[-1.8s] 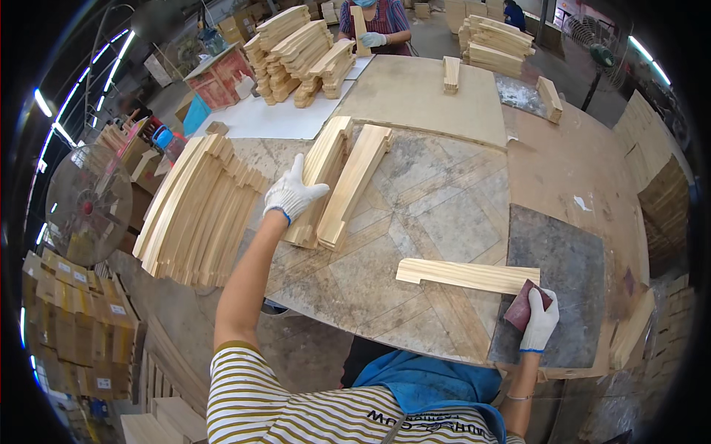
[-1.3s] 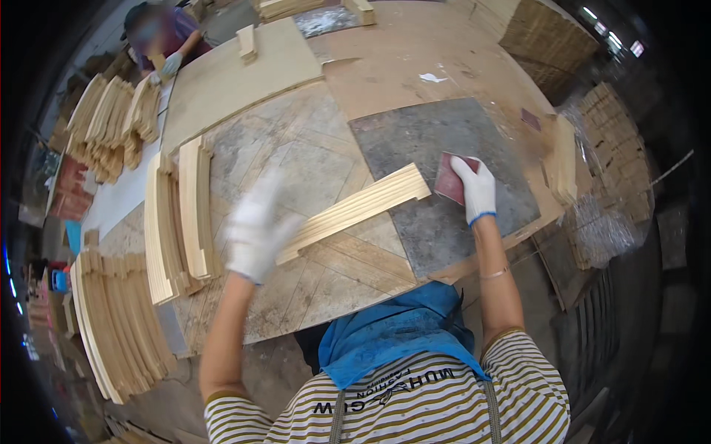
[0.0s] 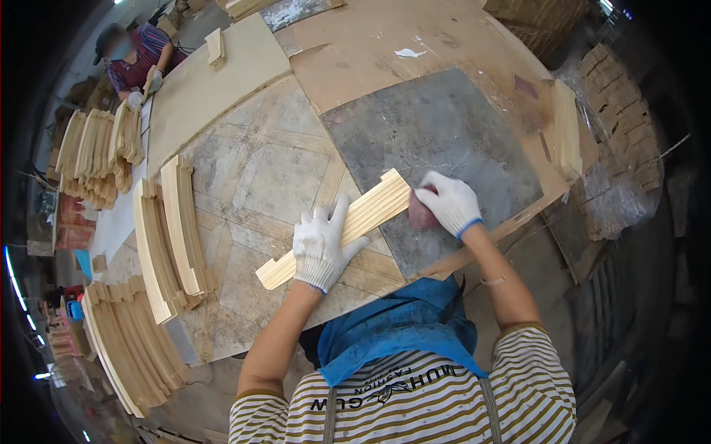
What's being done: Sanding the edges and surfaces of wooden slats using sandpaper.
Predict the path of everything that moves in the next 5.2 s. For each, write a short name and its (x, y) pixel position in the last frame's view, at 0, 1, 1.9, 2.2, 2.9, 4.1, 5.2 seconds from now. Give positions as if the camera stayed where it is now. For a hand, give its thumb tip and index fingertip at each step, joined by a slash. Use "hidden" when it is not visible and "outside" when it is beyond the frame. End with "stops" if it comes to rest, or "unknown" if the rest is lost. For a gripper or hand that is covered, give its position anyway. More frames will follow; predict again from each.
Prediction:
dark red sandpaper: (421, 209) (366, 257) (407, 187) (388, 203) (415, 174) (397, 177) (421, 204)
notched wooden slat: (336, 229) (339, 231) (360, 284) (347, 281) (371, 245) (318, 177) (253, 170)
left hand: (360, 240)/(342, 196) (340, 263)/(315, 228) (337, 279)/(375, 277) (304, 272)/(347, 252) (361, 236)/(366, 206) (369, 197)/(364, 177) (274, 193)/(284, 162)
right hand: (418, 185)/(425, 183) (368, 232)/(373, 222) (401, 170)/(404, 162) (376, 186)/(383, 178) (411, 161)/(411, 150) (398, 159)/(404, 156) (406, 189)/(398, 186)

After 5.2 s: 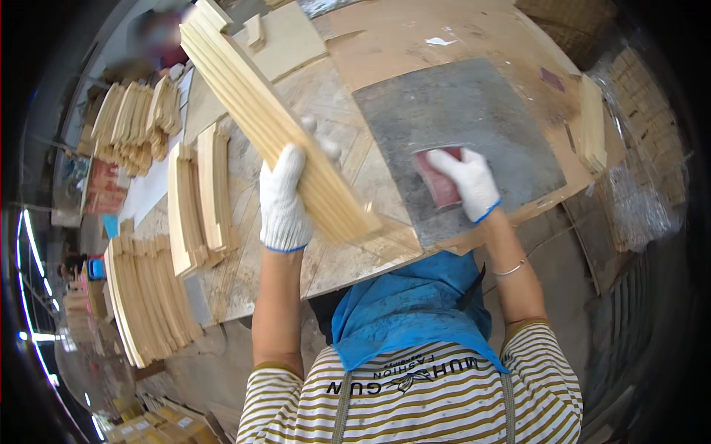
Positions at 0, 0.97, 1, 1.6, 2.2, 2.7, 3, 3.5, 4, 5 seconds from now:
dark red sandpaper: (439, 176) (416, 191) (414, 193) (392, 228) (385, 252) (430, 148) (468, 178) (435, 132) (456, 155) (384, 174)
notched wooden slat: (280, 131) (286, 137) (286, 137) (329, 175) (373, 210) (375, 204) (375, 199) (361, 189) (358, 190) (354, 253)
left hand: (296, 146)/(309, 127) (307, 146)/(314, 132) (308, 146)/(314, 132) (329, 168)/(326, 148) (363, 207)/(372, 184) (384, 225)/(371, 186) (377, 220)/(365, 186) (369, 212)/(351, 173) (367, 209)/(349, 175) (341, 229)/(373, 224)
right hand: (423, 161)/(417, 160) (415, 166)/(417, 159) (412, 169)/(413, 162) (389, 201)/(387, 190) (385, 231)/(382, 224) (429, 134)/(440, 133) (468, 157)/(475, 157) (430, 116)/(439, 117) (442, 145)/(447, 141) (380, 157)/(386, 153)

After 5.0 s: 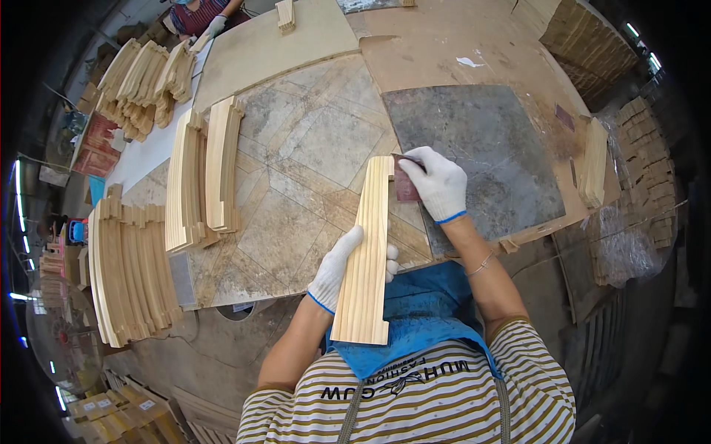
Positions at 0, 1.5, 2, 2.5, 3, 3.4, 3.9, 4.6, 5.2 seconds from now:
dark red sandpaper: (405, 180) (424, 178) (417, 186) (389, 180) (583, 239) (592, 219) (589, 217) (569, 220) (508, 182)
notched wooden slat: (368, 253) (171, 177) (184, 182) (173, 179) stops
small stack of wooden slats: (593, 162) (593, 162) (593, 162) (593, 162) (593, 162) (593, 162) (600, 170) (562, 170) (383, 181)
left hand: (357, 227)/(387, 227) (170, 175)/(167, 160) (193, 179)/(164, 164) (188, 169)/(175, 152) (486, 172)/(476, 148) (582, 177)/(569, 174) (593, 185)/(586, 190) (550, 175)/(538, 178) (297, 210)/(312, 198)
right hand: (405, 163)/(410, 160) (420, 159)/(419, 160) (412, 168)/(412, 168) (397, 163)/(397, 162) (595, 234)/(593, 229) (606, 214)/(599, 205) (599, 205)/(593, 199) (582, 211)/(571, 200) (522, 167)/(508, 165)

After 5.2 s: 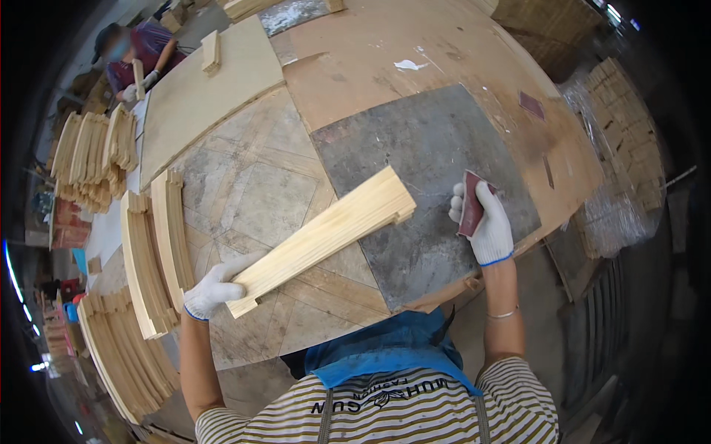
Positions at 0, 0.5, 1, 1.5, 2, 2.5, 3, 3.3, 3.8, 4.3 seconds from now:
dark red sandpaper: (470, 204) (451, 218) (427, 228) (413, 254) (414, 282) (439, 214) (408, 198) (452, 236) (415, 201) (441, 228)
left hand: (243, 292)/(263, 259) (252, 269)/(242, 241) (397, 258)/(391, 223) (388, 270)/(396, 260) (394, 305)/(409, 289) (345, 255)/(339, 204) (347, 248)/(343, 201) (344, 240)/(338, 204) (339, 255)/(317, 199) (336, 249)/(317, 202)
right hand: (484, 185)/(468, 183) (454, 196)/(448, 193) (438, 207)/(431, 203) (443, 247)/(429, 224) (404, 265)/(393, 253) (437, 197)/(432, 193) (411, 179)/(418, 178) (460, 214)/(463, 212) (421, 174)/(423, 174) (447, 202)/(452, 197)

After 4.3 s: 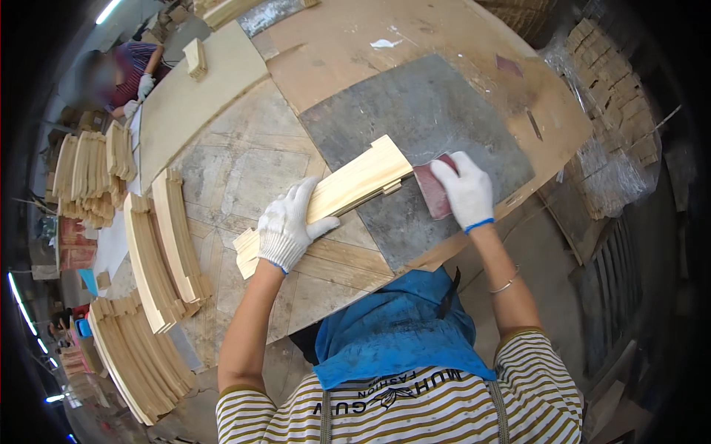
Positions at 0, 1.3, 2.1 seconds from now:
dark red sandpaper: (434, 186) (371, 219) (369, 218)
notched wooden slat: (325, 201) (331, 295) (331, 295)
left hand: (334, 219)/(310, 177) (303, 269)/(352, 256) (300, 272)/(340, 265)
right hand: (435, 159)/(441, 156) (363, 204)/(373, 196) (359, 189)/(368, 181)

